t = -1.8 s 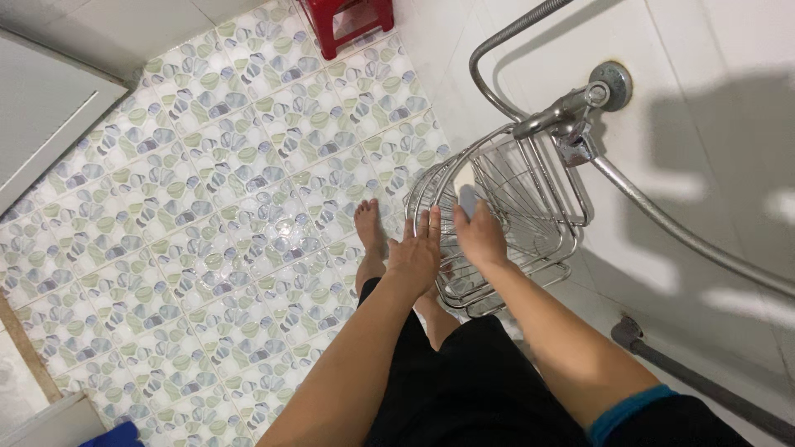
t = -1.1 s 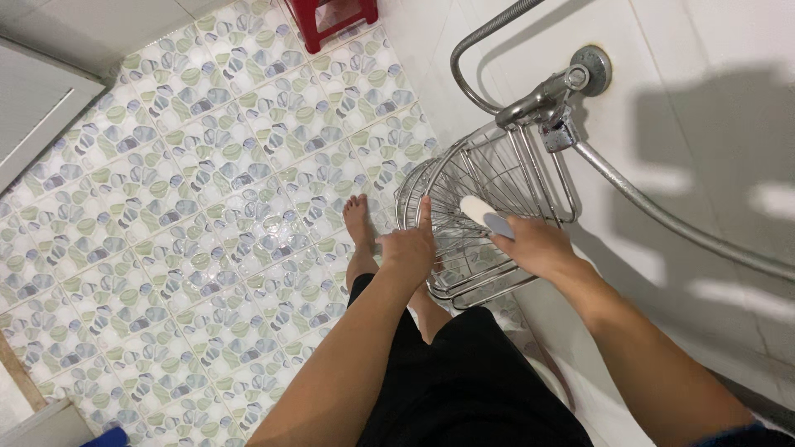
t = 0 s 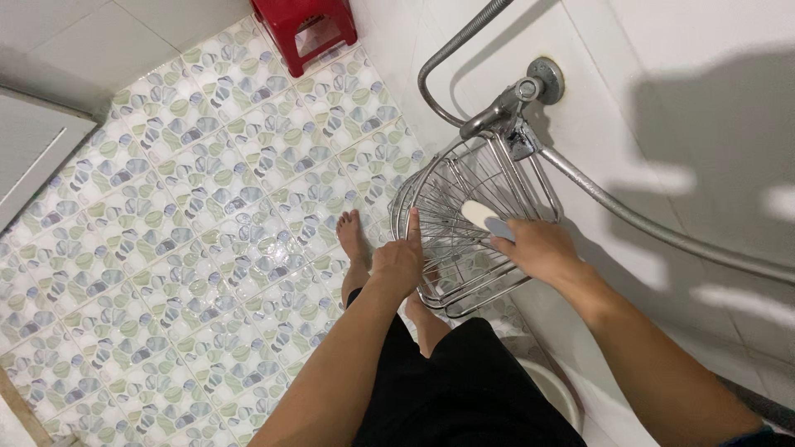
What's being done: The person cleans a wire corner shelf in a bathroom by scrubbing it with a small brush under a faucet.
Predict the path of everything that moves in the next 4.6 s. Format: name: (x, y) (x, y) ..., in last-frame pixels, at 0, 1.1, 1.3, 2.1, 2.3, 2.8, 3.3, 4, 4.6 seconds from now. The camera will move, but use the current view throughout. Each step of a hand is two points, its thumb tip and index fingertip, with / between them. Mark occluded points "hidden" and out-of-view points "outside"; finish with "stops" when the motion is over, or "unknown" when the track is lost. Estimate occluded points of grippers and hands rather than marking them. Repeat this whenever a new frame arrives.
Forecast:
chrome wire corner shelf: (476, 221) (475, 223) (478, 221) (471, 231) (465, 241) (457, 238) stops
small white and grey scrub brush: (493, 223) (479, 222) (485, 225) (515, 242) (517, 243) (449, 162) (443, 180) (423, 202) (456, 203)
left hand: (409, 262)/(407, 208) (407, 265)/(409, 209) (416, 259)/(409, 206) (431, 244)/(400, 196) (424, 259)/(395, 218) (405, 226)/(402, 180) (410, 240)/(403, 180) (410, 226)/(404, 181) (407, 238)/(404, 179)
right hand: (494, 243)/(512, 240) (484, 242)/(501, 241) (488, 241)/(496, 234) (515, 260)/(523, 252) (518, 262)/(530, 258) (441, 184)/(459, 199) (428, 189)/(442, 202) (415, 207)/(426, 220) (450, 221)/(467, 219)

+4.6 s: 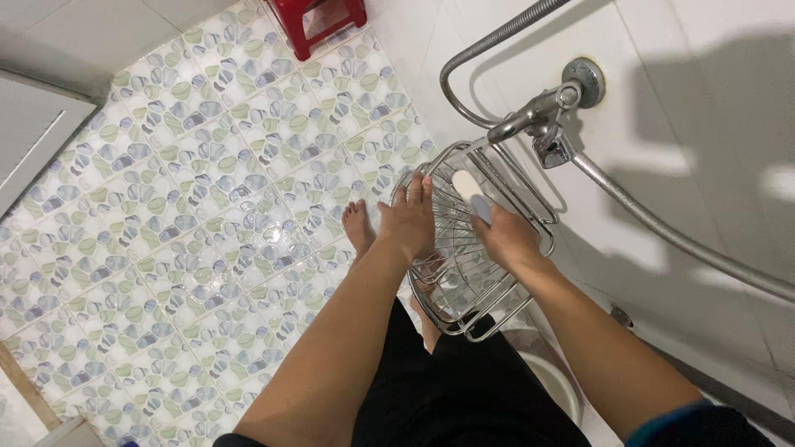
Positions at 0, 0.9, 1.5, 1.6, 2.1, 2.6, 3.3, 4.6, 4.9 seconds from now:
chrome wire corner shelf: (475, 238) (476, 240) (473, 233) (467, 224) (471, 210) (472, 202) (471, 205) (468, 211) (460, 218)
small white and grey scrub brush: (477, 201) (459, 180) (519, 215) (512, 198) (469, 189) (450, 208) (454, 195) (475, 170) (477, 141)
left hand: (426, 238)/(424, 176) (424, 220)/(425, 177) (404, 239)/(419, 176) (405, 238)/(409, 176) (415, 254)/(374, 198) (425, 256)/(385, 195) (422, 255)/(382, 194) (413, 195)/(401, 191) (431, 164)/(438, 176)
right hand: (471, 220)/(488, 217) (455, 196)/(478, 198) (518, 235)/(538, 233) (514, 217)/(535, 213) (475, 208)/(495, 193) (447, 214)/(460, 226) (452, 210)/(460, 221) (483, 177)/(466, 181) (486, 150)/(466, 151)

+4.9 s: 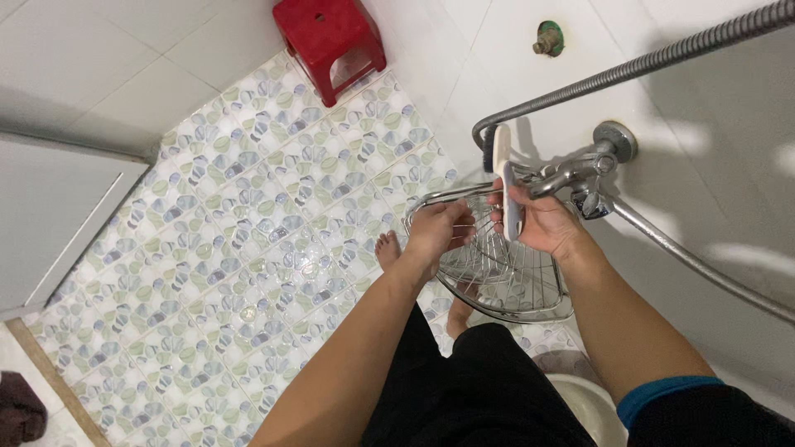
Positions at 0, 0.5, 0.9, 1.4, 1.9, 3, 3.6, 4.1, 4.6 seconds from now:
chrome wire corner shelf: (492, 253) (491, 247) (489, 246) (497, 242) (502, 242) (522, 258) (512, 260) (515, 261) (513, 253)
small white and grey scrub brush: (506, 178) (528, 208) (561, 242) (552, 267) (556, 244) (514, 233) (500, 209) (509, 231) (513, 270)
left hand: (461, 202)/(468, 213) (490, 182)/(501, 189) (507, 187)/(520, 189) (498, 182)/(481, 191) (451, 201)/(439, 203) (439, 268)/(446, 245) (447, 252)/(440, 248) stops
right hand: (515, 187)/(495, 187) (527, 215)/(522, 231) (551, 255)/(548, 274) (553, 291)/(566, 302) (556, 264)/(566, 263) (516, 244)/(525, 261) (499, 223)/(512, 228) (506, 239)/(523, 250) (507, 271)/(526, 288)

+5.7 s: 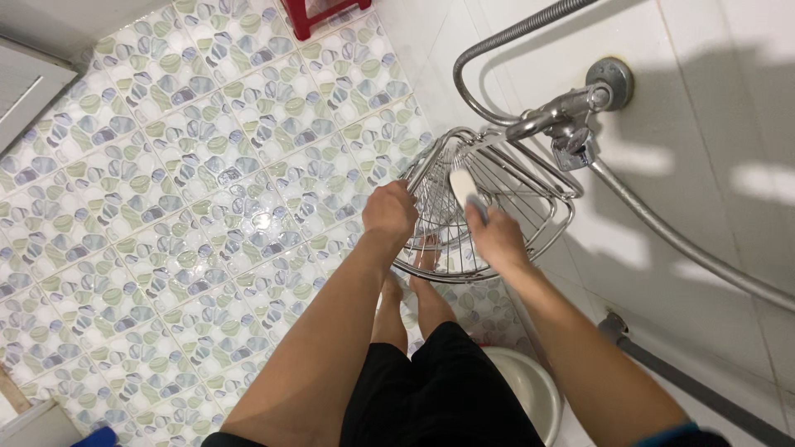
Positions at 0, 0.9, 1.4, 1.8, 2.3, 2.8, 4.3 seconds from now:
small white and grey scrub brush: (471, 197) (457, 193) (451, 233) (466, 157) (499, 206) (508, 219) (499, 209)
left hand: (411, 198)/(409, 192) (409, 203)/(407, 196) (407, 199)/(404, 190) (428, 209)/(407, 151) (423, 217)/(427, 147) (424, 215)/(430, 147) (431, 223)/(433, 143)
right hand: (471, 208)/(480, 234) (453, 202)/(463, 219) (451, 241)/(466, 256) (460, 168)/(479, 180) (496, 217)/(512, 234) (505, 227)/(524, 245) (499, 218)/(518, 241)

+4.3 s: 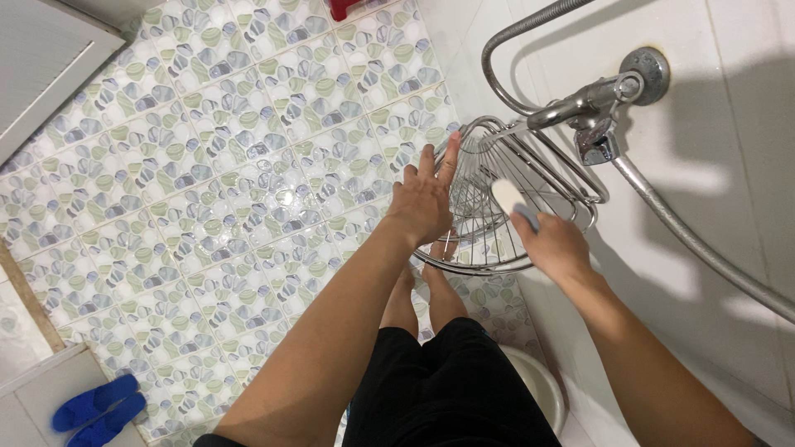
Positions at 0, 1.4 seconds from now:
small white and grey scrub brush: (517, 206) (483, 169)
right hand: (515, 216)/(533, 241) (483, 180)/(500, 196)

